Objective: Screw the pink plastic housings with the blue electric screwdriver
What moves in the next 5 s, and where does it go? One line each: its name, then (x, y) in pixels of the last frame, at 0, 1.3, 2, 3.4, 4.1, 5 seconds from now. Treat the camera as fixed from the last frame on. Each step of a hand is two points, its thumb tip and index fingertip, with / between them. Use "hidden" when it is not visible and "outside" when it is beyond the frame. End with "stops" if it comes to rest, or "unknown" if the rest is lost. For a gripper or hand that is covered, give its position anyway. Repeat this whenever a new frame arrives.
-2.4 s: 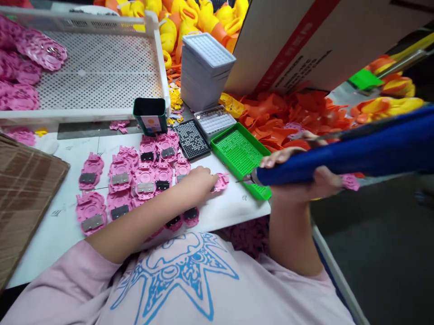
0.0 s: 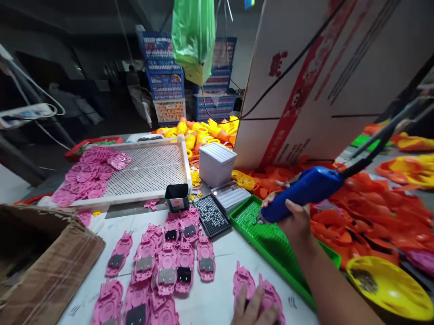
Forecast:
blue electric screwdriver: (302, 194) (290, 188) (289, 186) (285, 187) (294, 184) (261, 202)
pink housing with black plate: (243, 288) (240, 278) (239, 278) (238, 274) (237, 268) (238, 269)
pink housing with dark gray plate: (271, 302) (264, 293) (262, 290) (260, 285) stops
left hand: outside/(278, 324) outside/(269, 297) outside/(269, 299) outside/(270, 301) stops
right hand: (281, 198)/(277, 189) (271, 199)/(267, 194) (271, 198)/(269, 191) (268, 199)/(265, 193) (281, 195)/(274, 185) (262, 224)/(241, 205)

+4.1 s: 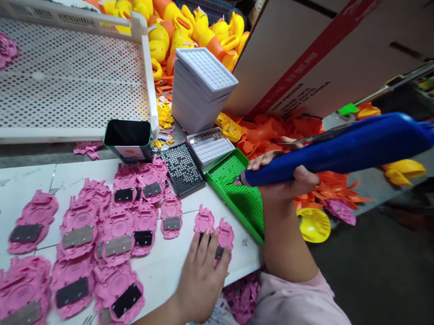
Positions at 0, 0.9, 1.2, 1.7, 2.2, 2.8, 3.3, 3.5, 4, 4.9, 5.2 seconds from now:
blue electric screwdriver: (336, 152) (282, 181) (278, 192) (282, 194) (316, 147) (303, 146) (362, 149) (373, 158) (312, 169) (299, 194) (343, 166)
right hand: (300, 165)/(290, 146) (268, 213)/(238, 176) (258, 227)/(232, 187) (268, 235)/(231, 185) (276, 163)/(268, 143) (267, 165)/(258, 148) (314, 166)/(297, 139) (334, 184)/(300, 156) (275, 206)/(244, 166) (255, 233)/(221, 192) (320, 186)/(296, 157)

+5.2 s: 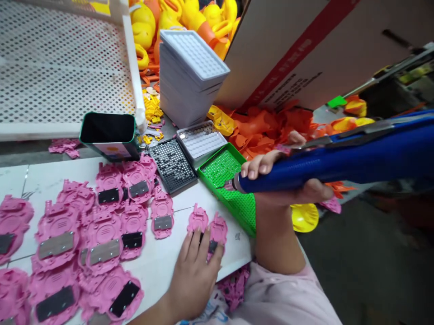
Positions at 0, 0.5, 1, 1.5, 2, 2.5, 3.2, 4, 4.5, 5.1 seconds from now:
blue electric screwdriver: (336, 160) (301, 141) (296, 140) (383, 141) (356, 134) (308, 153) (315, 156) (346, 211) (337, 216) (340, 215)
left hand: (221, 263)/(222, 243) (223, 259)/(218, 239) (220, 259)/(217, 239) (222, 259)/(215, 239) (221, 259)/(215, 237) (220, 259)/(215, 238) (223, 259)/(216, 238) (221, 261)/(217, 240) stops
right hand: (311, 182)/(287, 151) (265, 161)/(252, 141) (263, 163)/(251, 144) (315, 167)/(290, 137) (295, 162)/(275, 148) (276, 168)/(262, 152) (277, 173)/(263, 155) (308, 239)/(282, 206) (292, 244)/(272, 198) (303, 251)/(275, 195)

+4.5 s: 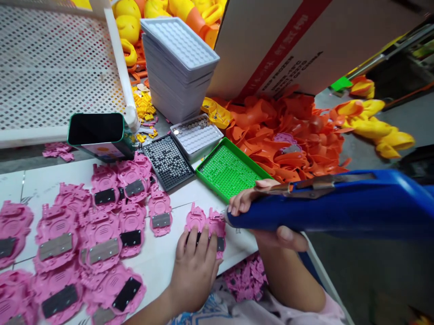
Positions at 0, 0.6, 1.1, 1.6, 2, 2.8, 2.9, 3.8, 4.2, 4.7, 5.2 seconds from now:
blue electric screwdriver: (332, 206) (334, 205) (314, 148) (306, 148) (358, 148) (308, 150) (313, 149) (352, 207) (340, 215) (325, 228) (342, 240)
right hand: (286, 237)/(264, 191) (296, 244)/(266, 187) (267, 165)/(266, 138) (262, 167)/(257, 146) (295, 168)/(288, 141) (264, 170)/(256, 151) (268, 169)/(262, 150) (310, 237)/(288, 188) (308, 240)/(284, 191) (292, 246)/(273, 199) (291, 265)/(261, 228)

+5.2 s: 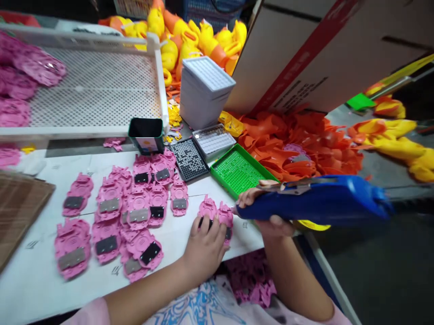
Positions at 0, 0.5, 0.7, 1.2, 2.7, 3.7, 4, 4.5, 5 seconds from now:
blue electric screwdriver: (312, 201) outside outside hidden (345, 257) (324, 149) (295, 147) (291, 149) (363, 156)
pink housing with black plate: (207, 214) (202, 213) (210, 225) hidden hidden hidden hidden hidden hidden
pink housing with dark gray plate: (224, 224) (221, 225) (229, 237) hidden hidden hidden hidden hidden hidden
pink housing with light gray plate: (138, 208) (138, 208) (138, 208) (138, 208) (135, 208) (211, 216) (206, 212) stops
pink housing with black plate: (157, 206) (157, 206) (157, 206) (157, 206) (156, 207) (226, 227) stops
left hand: (228, 243)/(225, 225) (226, 247)/(220, 224) (241, 272)/(230, 238) outside/(263, 313) (149, 225)/(154, 210) (216, 239)/(228, 229) (209, 236)/(221, 222) (217, 250)/(227, 224) (222, 251)/(229, 229)
right hand: (277, 220)/(259, 200) outside/(326, 293) outside outside (291, 256)/(293, 229) (293, 155)/(288, 157) (269, 152)/(265, 155) (264, 155)/(261, 156) (311, 164)/(299, 158)

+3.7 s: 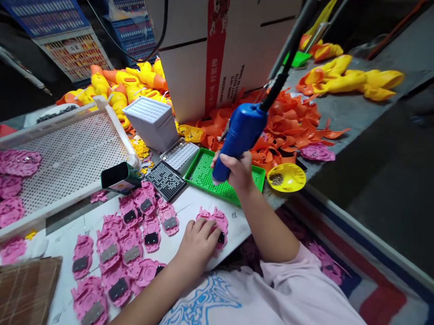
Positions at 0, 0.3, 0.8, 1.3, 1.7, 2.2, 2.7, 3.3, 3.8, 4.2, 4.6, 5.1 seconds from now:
blue electric screwdriver: (237, 142) (227, 144) (225, 147) (255, 140) (259, 173) (256, 176) (253, 180) (239, 180) (219, 138) (219, 142) (216, 143) (228, 138)
pink housing with light gray plate: (203, 224) (198, 223) (199, 222) (199, 223) (199, 223) (200, 224) (201, 223) (199, 225) (190, 220) stops
pink housing with black plate: (220, 228) (219, 229) (220, 229) (220, 228) (220, 229) (220, 229) (221, 229) (220, 230) (212, 225) (211, 220) stops
left hand: (213, 243)/(220, 229) (208, 243)/(213, 226) (219, 252)/(219, 226) (223, 252)/(223, 228) (223, 247)/(223, 228) (223, 248)/(223, 228) (224, 248)/(223, 228) (225, 246)/(223, 227) (217, 241)/(216, 223) (216, 236)/(213, 220) stops
right hand: (218, 156)/(222, 156) (210, 157)/(212, 158) (207, 161)/(210, 161) (229, 159)/(227, 155) (235, 193)/(231, 175) (234, 194)/(229, 178) (230, 201)/(225, 189) (223, 203)/(216, 187) (203, 153)/(206, 152) (201, 158)/(204, 153) (199, 159)/(206, 157) (209, 154)/(214, 156)

